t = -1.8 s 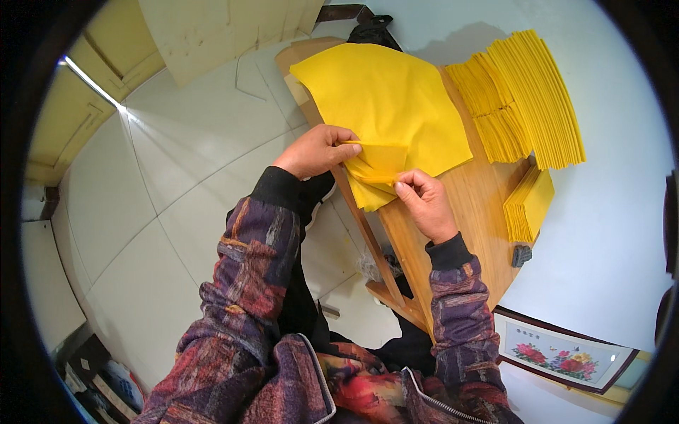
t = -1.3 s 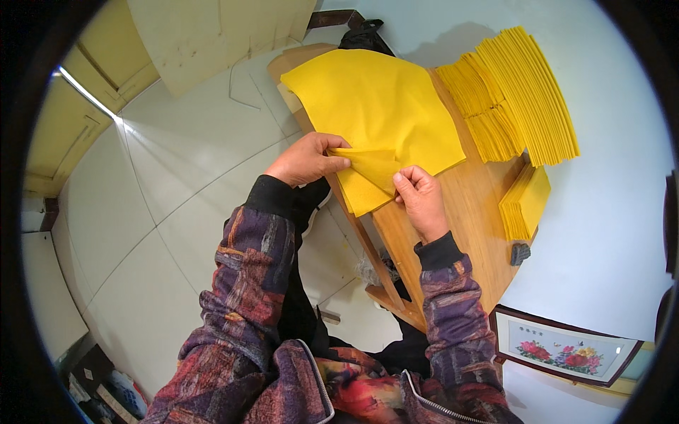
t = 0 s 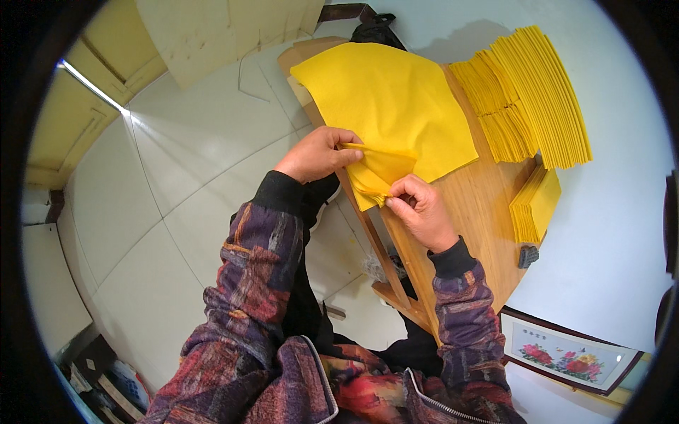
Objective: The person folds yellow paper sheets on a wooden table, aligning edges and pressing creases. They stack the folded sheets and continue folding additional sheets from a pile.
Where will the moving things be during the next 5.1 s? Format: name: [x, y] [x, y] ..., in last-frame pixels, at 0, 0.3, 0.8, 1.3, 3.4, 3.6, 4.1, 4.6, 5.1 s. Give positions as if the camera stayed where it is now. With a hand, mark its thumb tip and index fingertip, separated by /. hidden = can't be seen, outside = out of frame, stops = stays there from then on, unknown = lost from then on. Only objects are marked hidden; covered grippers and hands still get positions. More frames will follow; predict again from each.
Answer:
right hand: [389, 201]/[394, 198] [395, 194]/[397, 199] [405, 169]/[406, 178] [382, 209]/[383, 203] [390, 205]/[393, 204] [391, 202]/[393, 201] [394, 197]/[398, 201] [413, 172]/[415, 180] [382, 215]/[381, 198]

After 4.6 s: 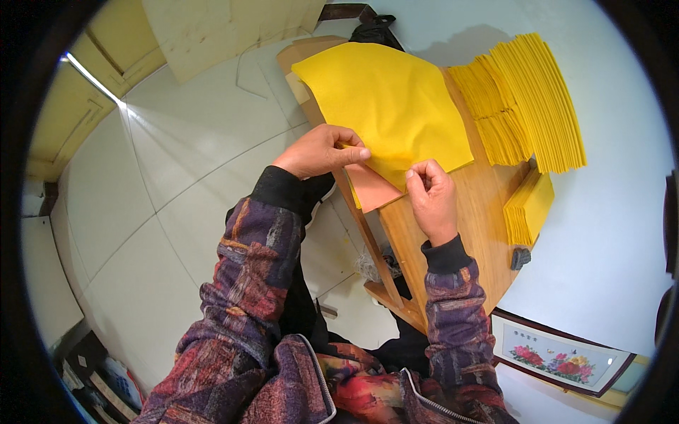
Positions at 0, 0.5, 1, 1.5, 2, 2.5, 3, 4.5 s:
right hand: [410, 172]/[412, 179] [379, 214]/[378, 196] [382, 208]/[387, 201] [384, 203]/[388, 203] [390, 198]/[393, 199] [390, 197]/[393, 199] [390, 199]/[392, 198] [383, 208]/[383, 198]

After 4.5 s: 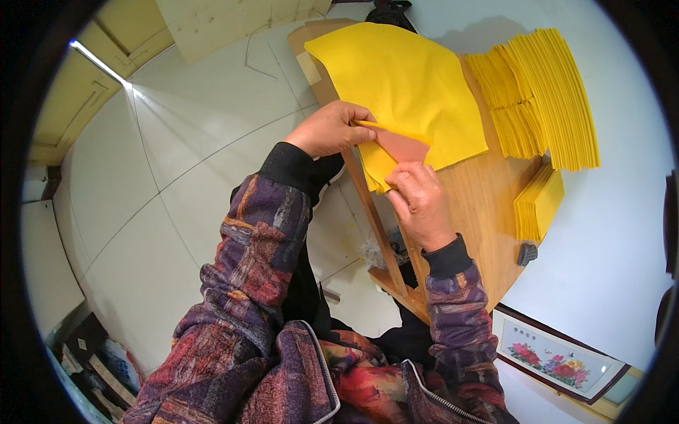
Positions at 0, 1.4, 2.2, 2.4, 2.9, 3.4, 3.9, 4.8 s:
right hand: [394, 193]/[395, 182] [396, 189]/[400, 186] [409, 177]/[410, 175] [422, 154]/[425, 155] [405, 164]/[421, 143] [425, 171]/[429, 167] [387, 195]/[389, 181] [393, 189]/[396, 186]

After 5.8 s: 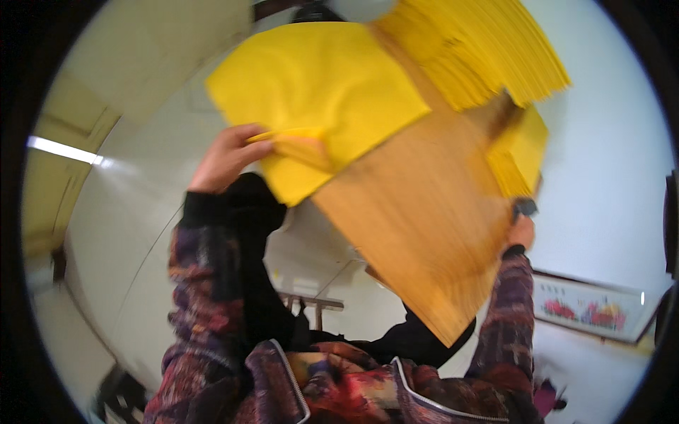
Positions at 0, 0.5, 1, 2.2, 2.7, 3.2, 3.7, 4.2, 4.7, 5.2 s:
bunch of yellow paper sheets: [316, 93] [302, 92] [292, 91] stops
left hand: [268, 147]/[272, 145] [284, 142]/[288, 141] [286, 144]/[290, 144] [288, 143]/[293, 143] [286, 146]/[290, 144] [285, 144]/[289, 143] [285, 146]/[289, 144] [285, 144]/[290, 142] stops
right hand: [519, 216]/[519, 220] [371, 216]/[368, 202] [328, 188]/[322, 181] [330, 175]/[330, 174] [343, 137]/[345, 138] [322, 197]/[314, 188] [323, 186]/[321, 181] [322, 182]/[323, 179] [327, 177]/[327, 175] [334, 158]/[337, 161]

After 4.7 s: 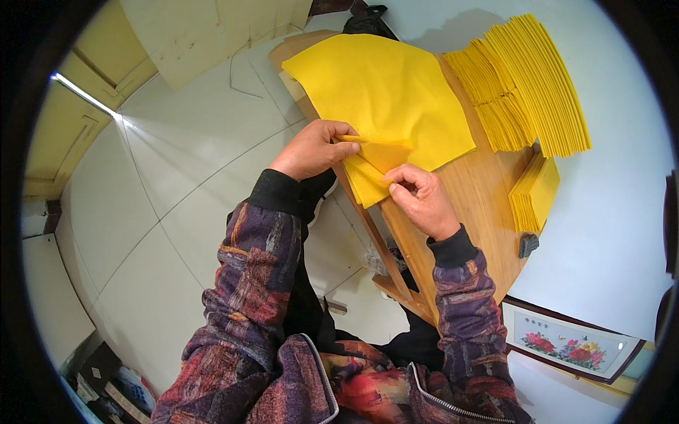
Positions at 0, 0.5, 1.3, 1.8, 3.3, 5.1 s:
bunch of yellow paper sheets: [380, 101] [381, 100] [387, 105] [385, 105] [471, 263] [466, 263]
left hand: [357, 148]/[358, 149] [361, 144]/[355, 149] [350, 154]/[354, 151] [346, 155]/[353, 151] [397, 277]/[439, 262] [413, 300]/[424, 277]
right hand: [393, 187]/[391, 185] [404, 172]/[405, 174] [383, 189]/[398, 158] [391, 182]/[398, 170] [456, 331]/[460, 326] [432, 312]/[443, 308]

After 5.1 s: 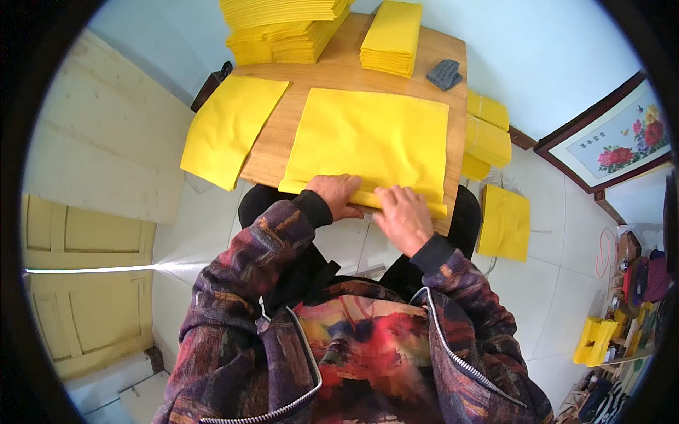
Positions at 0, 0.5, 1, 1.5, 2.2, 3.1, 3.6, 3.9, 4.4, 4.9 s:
bunch of yellow paper sheets: [368, 148] [377, 153] [373, 158] [367, 164] [352, 174] [338, 206] [333, 208] [334, 209] [322, 213] [324, 212]
left hand: [359, 215]/[350, 191] [357, 210]/[349, 191] [356, 209]/[354, 191] [353, 207]/[350, 190] [342, 217]/[347, 202] [331, 217]/[334, 194] [328, 214]/[327, 196] [325, 212]/[327, 197] [321, 226]/[325, 209] [313, 220]/[317, 200]
right hand: [382, 211]/[387, 200] [366, 208]/[379, 203] [371, 218]/[378, 208] [381, 217]/[382, 206] [387, 212]/[389, 198] [372, 232]/[377, 213] [374, 236]/[368, 209] [370, 244]/[363, 221] [360, 247]/[355, 217] [350, 251]/[345, 223]

